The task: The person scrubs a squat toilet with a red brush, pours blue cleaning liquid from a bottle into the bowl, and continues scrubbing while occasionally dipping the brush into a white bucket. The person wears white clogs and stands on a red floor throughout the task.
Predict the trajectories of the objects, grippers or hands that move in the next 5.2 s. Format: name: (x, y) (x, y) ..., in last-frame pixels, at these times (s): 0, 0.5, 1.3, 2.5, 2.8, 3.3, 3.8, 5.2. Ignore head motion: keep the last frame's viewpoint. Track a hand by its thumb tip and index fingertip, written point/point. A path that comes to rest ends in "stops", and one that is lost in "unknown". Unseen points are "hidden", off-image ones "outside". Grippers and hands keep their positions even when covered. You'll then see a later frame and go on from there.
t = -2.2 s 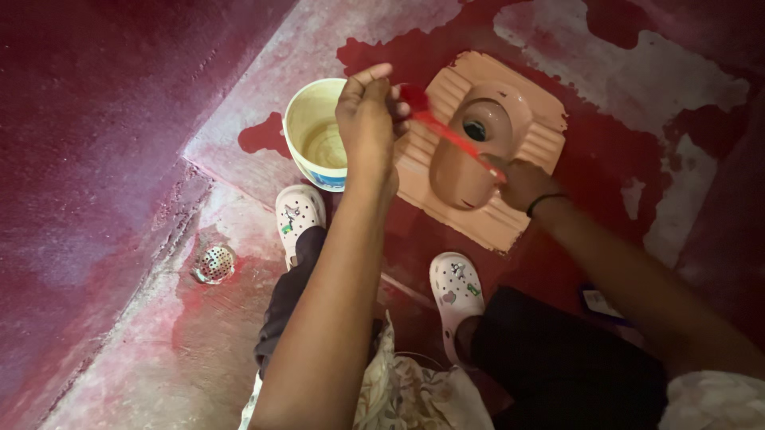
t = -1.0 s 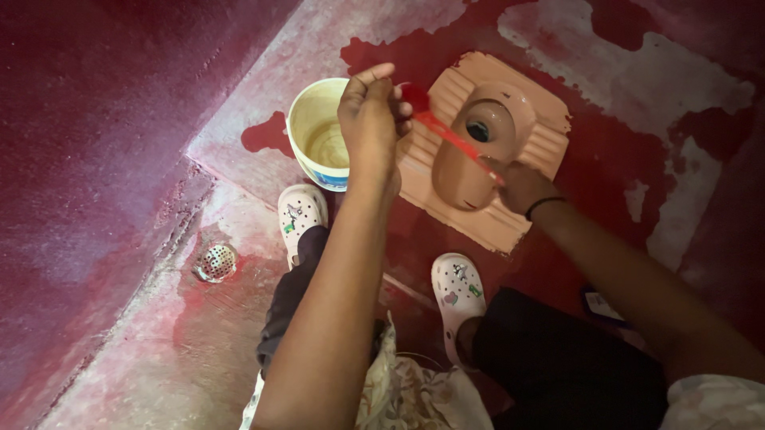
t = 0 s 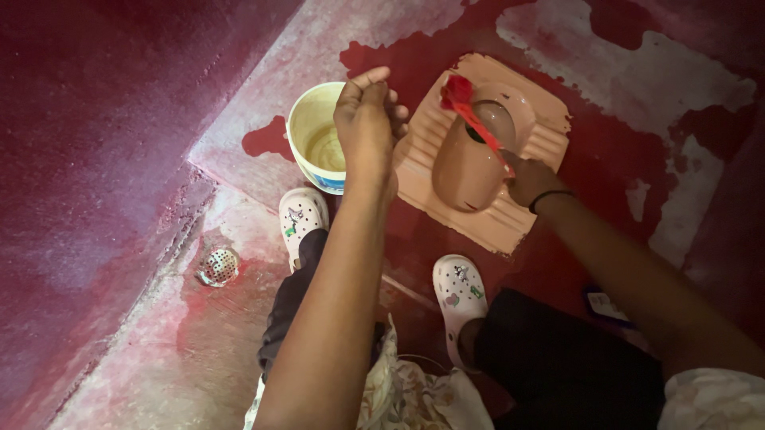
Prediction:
red toilet brush: (482, 130) (473, 140) (485, 133) (483, 132) (486, 131) (476, 133) (481, 125) (403, 87)
left hand: (381, 83)/(387, 72) (381, 82)/(387, 71) (383, 85)/(388, 75) (382, 86)/(387, 74) (381, 83)/(387, 73) (386, 85)/(392, 76) (388, 87)/(395, 77) (439, 129)/(448, 141)
right hand: (506, 181)/(501, 148) (511, 193)/(502, 157) (514, 186)/(508, 153) (517, 186)/(510, 151) (520, 185)/(513, 152) (506, 183)/(499, 149) (505, 175)/(498, 141) (437, 182)/(431, 145)

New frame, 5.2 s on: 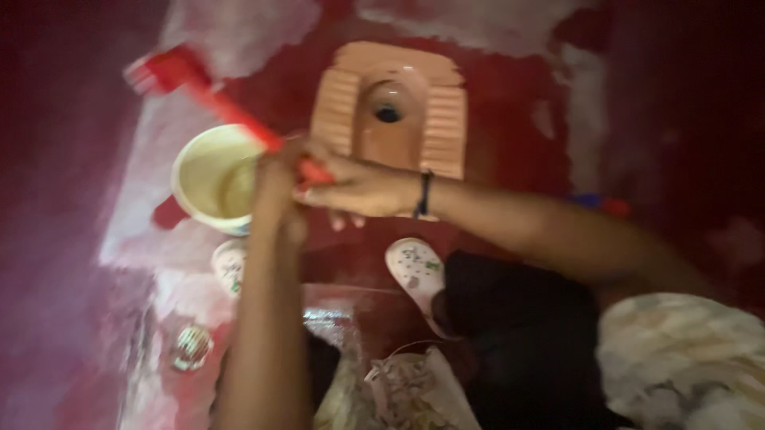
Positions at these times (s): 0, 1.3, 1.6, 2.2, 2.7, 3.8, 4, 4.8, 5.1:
red toilet brush: (239, 117) (247, 127) (254, 122) (259, 125) (271, 126) (283, 129) (286, 131) (301, 131) (295, 135)
blue toilet cleaner bottle: (583, 203) (548, 203) (523, 113) (426, 118) (414, 156) (433, 153) (486, 132) (561, 197) (530, 173)
red bottle cap: (614, 208) (610, 184) (636, 56) (414, 60) (387, 101) (446, 66) (555, 63) (620, 181) (583, 152)
left hand: (301, 140)/(318, 147) (277, 135)/(280, 145) (280, 133)/(285, 140) (288, 138)/(300, 148) (303, 137)/(312, 144) (313, 141)/(320, 148) (315, 143)/(324, 150) (333, 147)/(338, 157) (328, 150)/(330, 154)
right hand: (311, 196)/(299, 159) (561, 186)/(618, 175) (564, 84)/(620, 65) (412, 66)/(409, 58) (389, 109)/(386, 96) (430, 101)/(436, 77) (505, 94)/(521, 75) (585, 171)/(629, 167) (540, 160)/(579, 143)

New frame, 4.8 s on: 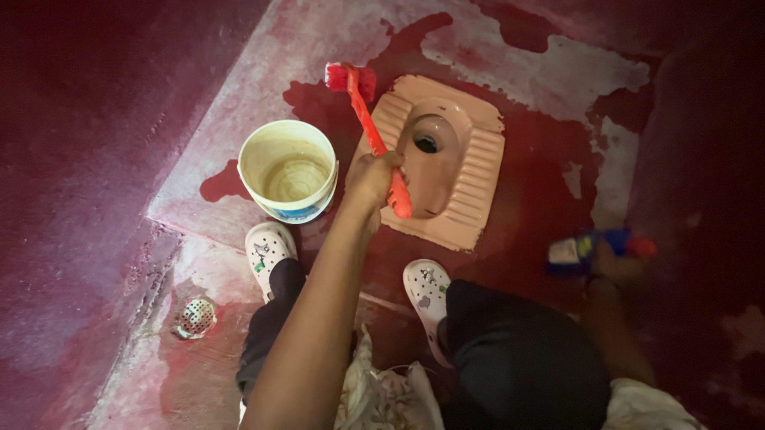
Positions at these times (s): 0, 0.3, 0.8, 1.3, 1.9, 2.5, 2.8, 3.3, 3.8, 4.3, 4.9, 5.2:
red toilet brush: (374, 139) (366, 142) (356, 142) (355, 141) (326, 214) stops
blue toilet cleaner bottle: (583, 252) (557, 224) (547, 237) (554, 205) (458, 148) (407, 136) (401, 124) stops
red bottle cap: (642, 247) (610, 214) (590, 222) (604, 194) (524, 80) (506, 69) (504, 39) (483, 45) (479, 47) (485, 58) (485, 55) (488, 48)
left hand: (399, 156)/(402, 166) (393, 159)/(393, 163) (370, 193)/(352, 185) (355, 212)/(328, 203) (430, 149)/(409, 134) (352, 140)/(368, 147) (342, 130)/(368, 141) (336, 131)/(350, 139) stops
right hand: (610, 231)/(652, 236) (569, 213)/(608, 205) (557, 227)/(580, 221) (562, 199)/(584, 183) (475, 116)/(487, 92) (493, 49)/(474, 60) (491, 31)/(477, 28) (512, 22)/(489, 34) (496, 44)/(496, 31) (497, 30)/(493, 35) (497, 35)/(492, 36) (491, 43)/(504, 31)

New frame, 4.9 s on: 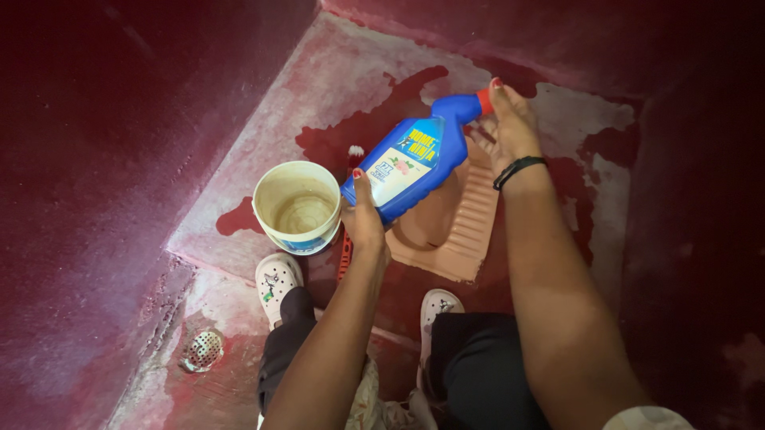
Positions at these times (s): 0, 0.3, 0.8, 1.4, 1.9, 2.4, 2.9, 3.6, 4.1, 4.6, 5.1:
blue toilet cleaner bottle: (410, 162) (406, 160) (405, 160) (393, 152) (373, 154) (375, 155) (378, 158) (384, 162) (385, 163) (389, 158) (389, 154)
red bottle cap: (485, 100) (488, 94) (517, 99) (498, 129) (541, 129) stops
left hand: (358, 169)/(365, 177) (356, 168)/(362, 179) (353, 169)/(365, 176) (349, 166)/(349, 172) (344, 162)/(336, 173) (345, 161)/(336, 174) (353, 162)/(340, 174) (358, 162)/(344, 175) (356, 163)/(345, 175) (351, 163)/(348, 174) (348, 163)/(345, 173)
right hand: (496, 84)/(491, 85) (491, 90)/(502, 80) (534, 98)/(529, 80) (494, 95)/(490, 98) (555, 95)/(542, 99) (555, 96)/(543, 98) (550, 95)/(540, 99) (546, 96)/(538, 99) (546, 98)/(537, 101) stops

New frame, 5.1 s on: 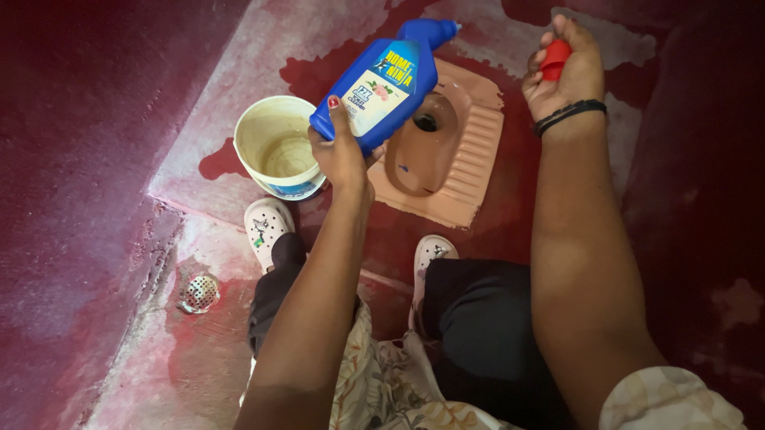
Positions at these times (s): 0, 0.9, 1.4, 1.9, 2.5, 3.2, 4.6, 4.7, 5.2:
left hand: (334, 97)/(334, 111) (340, 95)/(336, 111) (345, 95)/(340, 110) stops

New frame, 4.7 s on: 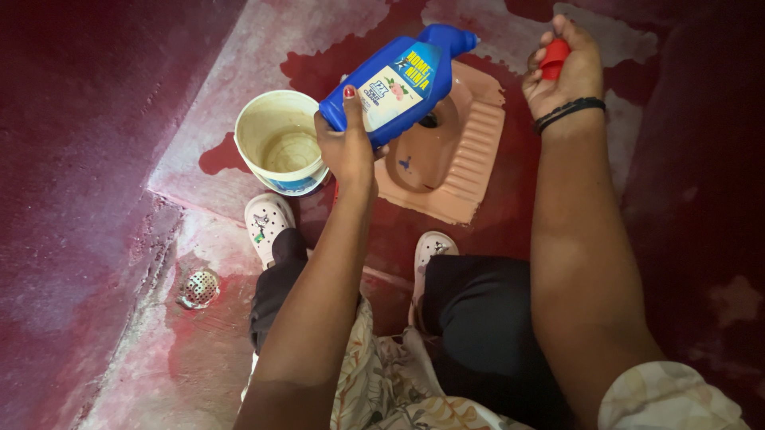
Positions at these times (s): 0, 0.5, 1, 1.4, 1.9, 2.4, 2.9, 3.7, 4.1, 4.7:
blue toilet cleaner bottle: (393, 87) (392, 87) (390, 88) (390, 89) (392, 87) (392, 88) (392, 83) (394, 79) (399, 73) (422, 80)
red bottle cap: (553, 59) (553, 57) (552, 56) (552, 58) (552, 57) (552, 57) (553, 56) (558, 51) (572, 21) (569, 1)
left hand: (350, 85)/(347, 100) (350, 86)/(344, 99) (350, 84)/(345, 100) (350, 86)/(346, 99) (350, 84)/(347, 99) (352, 85)/(345, 97) (345, 83)/(344, 97) (337, 87)/(343, 96) (334, 87)/(350, 95) (351, 88)/(382, 102)
right hand: (568, 19)/(558, 21) (569, 19)/(557, 20) (568, 20)/(556, 20) (566, 19)/(555, 20) (568, 20)/(554, 20) (568, 20)/(556, 20) (568, 18)/(556, 20) (571, 11)/(564, 17) outside outside

